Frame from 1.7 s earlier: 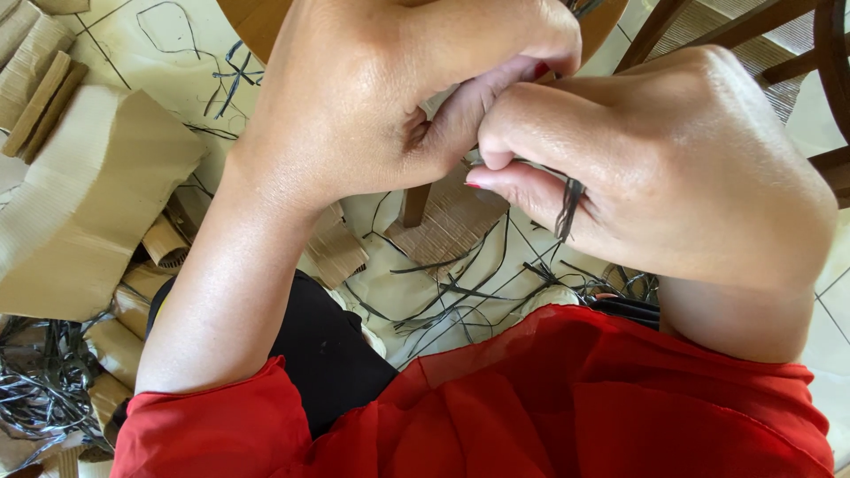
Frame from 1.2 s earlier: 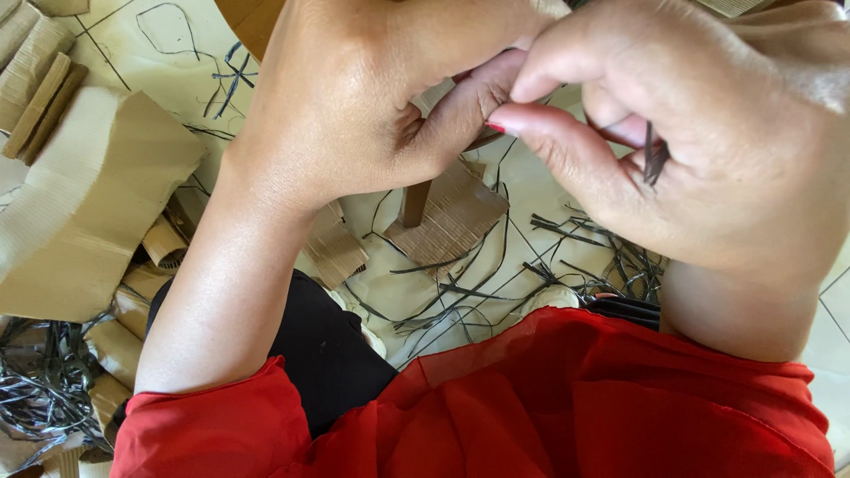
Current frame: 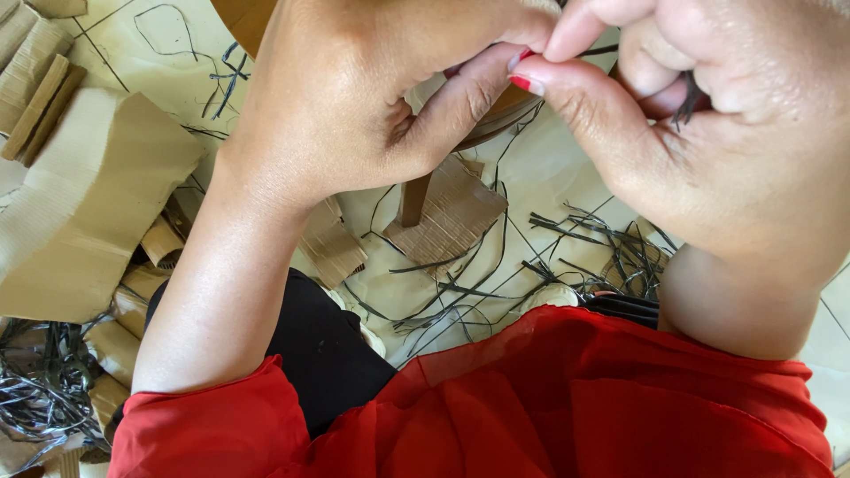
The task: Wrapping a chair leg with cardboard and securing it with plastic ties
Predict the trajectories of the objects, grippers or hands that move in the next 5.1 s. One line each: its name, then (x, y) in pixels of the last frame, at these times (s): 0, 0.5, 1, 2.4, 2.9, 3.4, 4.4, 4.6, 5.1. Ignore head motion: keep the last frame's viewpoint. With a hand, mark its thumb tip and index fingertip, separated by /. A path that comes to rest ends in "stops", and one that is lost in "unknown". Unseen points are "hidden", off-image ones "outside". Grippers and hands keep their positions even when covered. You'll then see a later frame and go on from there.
gray-black plastic tie string: (598, 52) (625, 34) (644, 52) (524, 63) (519, 72) (526, 56) (523, 10) (518, 20) (535, 6)
right hand: (551, 45)/(598, 51) (583, 52)/(625, 53) (612, 51)/(650, 49) (545, 67)/(577, 61) (535, 103)/(551, 80) (584, 211)/(609, 223) (501, 87)/(503, 101) (522, 70)/(561, 31) (502, 13)/outside

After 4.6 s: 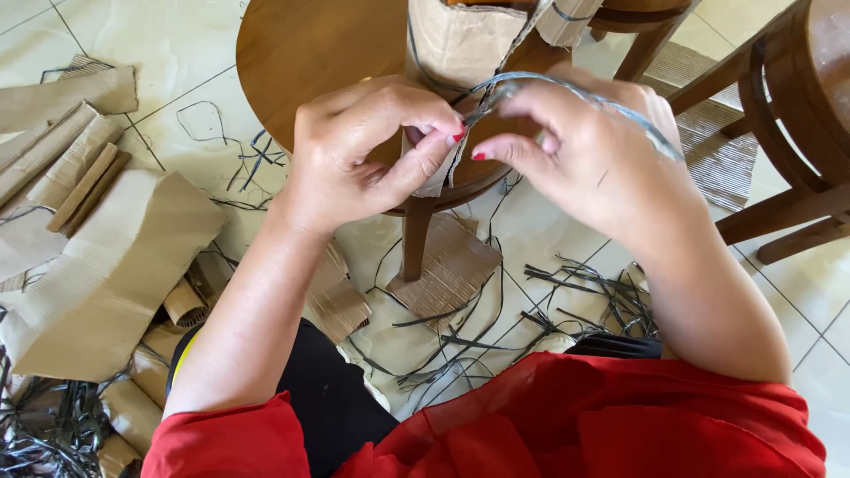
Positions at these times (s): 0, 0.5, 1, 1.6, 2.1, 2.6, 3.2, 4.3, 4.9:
gray-black plastic tie string: (478, 110) (485, 104) (477, 129) (477, 132) (479, 126) (480, 130) (476, 141) stops
right hand: (487, 143)/(513, 115) (462, 109)/(512, 69) (468, 110)/(481, 119) (467, 102)/(481, 109) (485, 96)/(490, 108) (511, 102)/(513, 133) (481, 131)/(483, 143) (482, 132)/(481, 144) (477, 132)/(477, 143)

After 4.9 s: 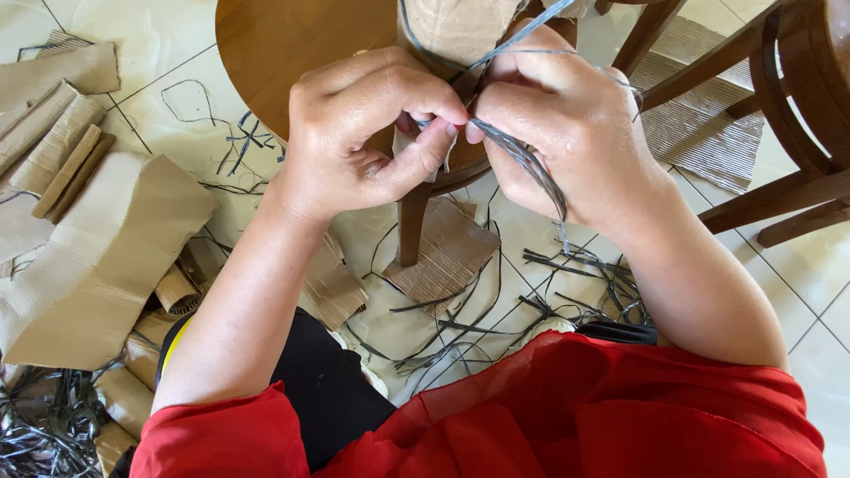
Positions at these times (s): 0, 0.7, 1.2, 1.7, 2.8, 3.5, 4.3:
gray-black plastic tie string: (478, 123) (469, 129) (470, 129) (468, 129) (459, 134) (452, 150) (468, 139)
right hand: (480, 112)/(479, 124) (463, 115)/(461, 122) (463, 114)/(465, 124) (464, 116)/(462, 121) (440, 119)/(440, 111) (421, 127)/(428, 119) (469, 134)/(478, 138)

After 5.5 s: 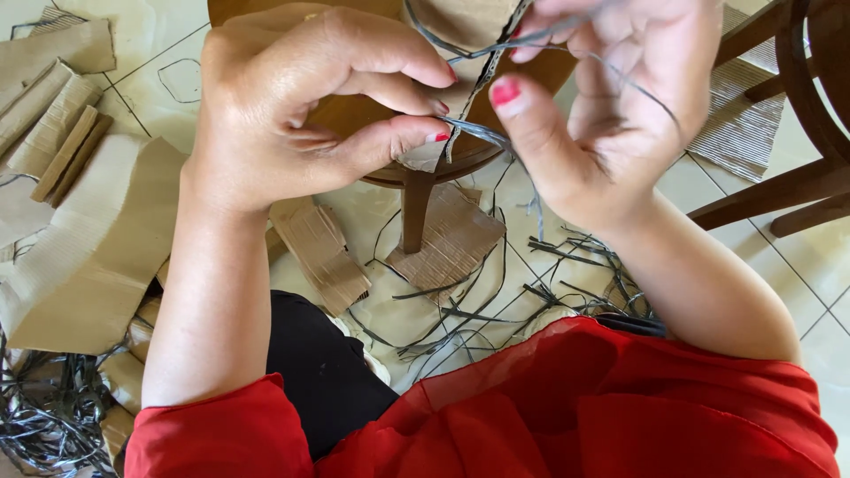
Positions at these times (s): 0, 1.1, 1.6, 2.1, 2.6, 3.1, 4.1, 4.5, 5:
gray-black plastic tie string: (465, 125) (497, 99) (478, 95) (499, 88) (498, 87) (482, 92) (482, 92) (482, 96) (477, 99)
left hand: (446, 128)/(424, 75) (458, 90)/(446, 96) (425, 118)/(460, 62) (469, 129)/(467, 26) (480, 132)/(489, 39) (468, 129)/(481, 44) (458, 137)/(481, 52) (459, 135)/(480, 64) (458, 131)/(481, 72)
right hand: (510, 66)/(580, 2) (506, 134)/(526, 136) (461, 144)/(475, 141) (475, 123)/(503, 144) (471, 124)/(501, 132) (477, 125)/(505, 62) (499, 89)/(498, 98) (503, 89)/(484, 75) (489, 86)/(488, 89)

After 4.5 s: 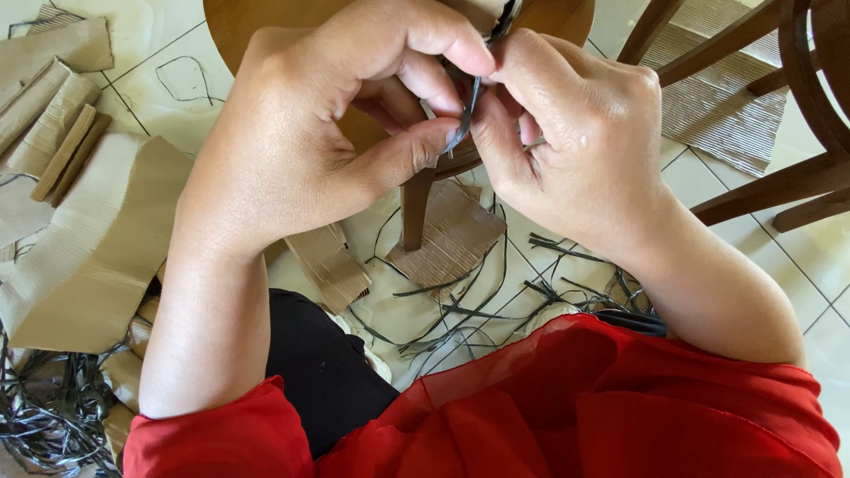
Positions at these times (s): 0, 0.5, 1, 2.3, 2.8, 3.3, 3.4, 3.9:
gray-black plastic tie string: (474, 90) (470, 93) (462, 97) (473, 137) (477, 65) (463, 145) (459, 144) (460, 98)
left hand: (452, 131)/(471, 58) (450, 127)/(472, 65) (442, 125)/(468, 71) (457, 146)/(467, 131) (459, 154)/(466, 140) (447, 152)/(461, 136) (442, 148)/(458, 133) (408, 118)/(423, 105)
right hand: (496, 83)/(476, 69) (482, 80)/(481, 84) (483, 80)/(484, 92) (473, 126)/(482, 124) (471, 136)/(489, 138) (475, 153)/(489, 149) (477, 144)/(485, 146) (526, 79)/(528, 111)

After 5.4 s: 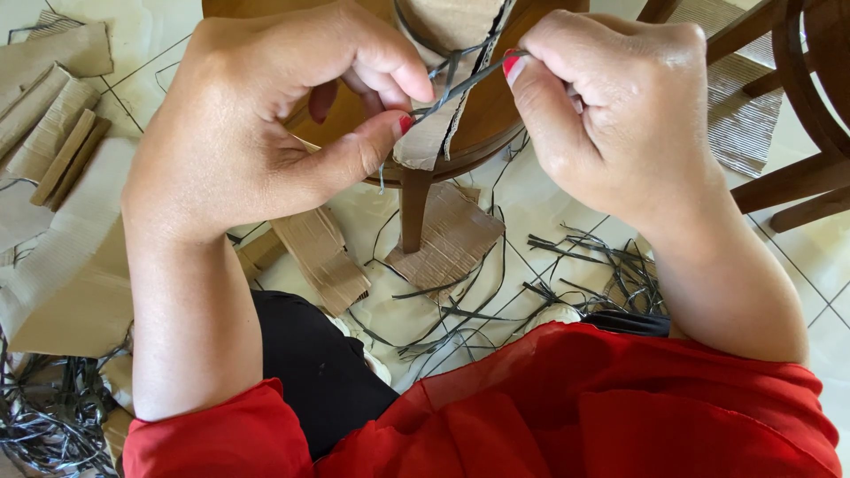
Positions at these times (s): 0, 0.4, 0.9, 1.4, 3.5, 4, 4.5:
gray-black plastic tie string: (454, 90) (452, 75) (458, 159) (452, 100) (442, 45) stops
left hand: (396, 122)/(417, 87) (402, 119)/(432, 95) (442, 149)/(457, 140) (395, 124)/(386, 108) unknown
right hand: (530, 52)/(535, 92) (503, 81)/(510, 123) (476, 137)/(490, 158) (555, 74)/(586, 126) (625, 251)/(619, 202) (629, 249)/(611, 202) (664, 278)/(660, 215)

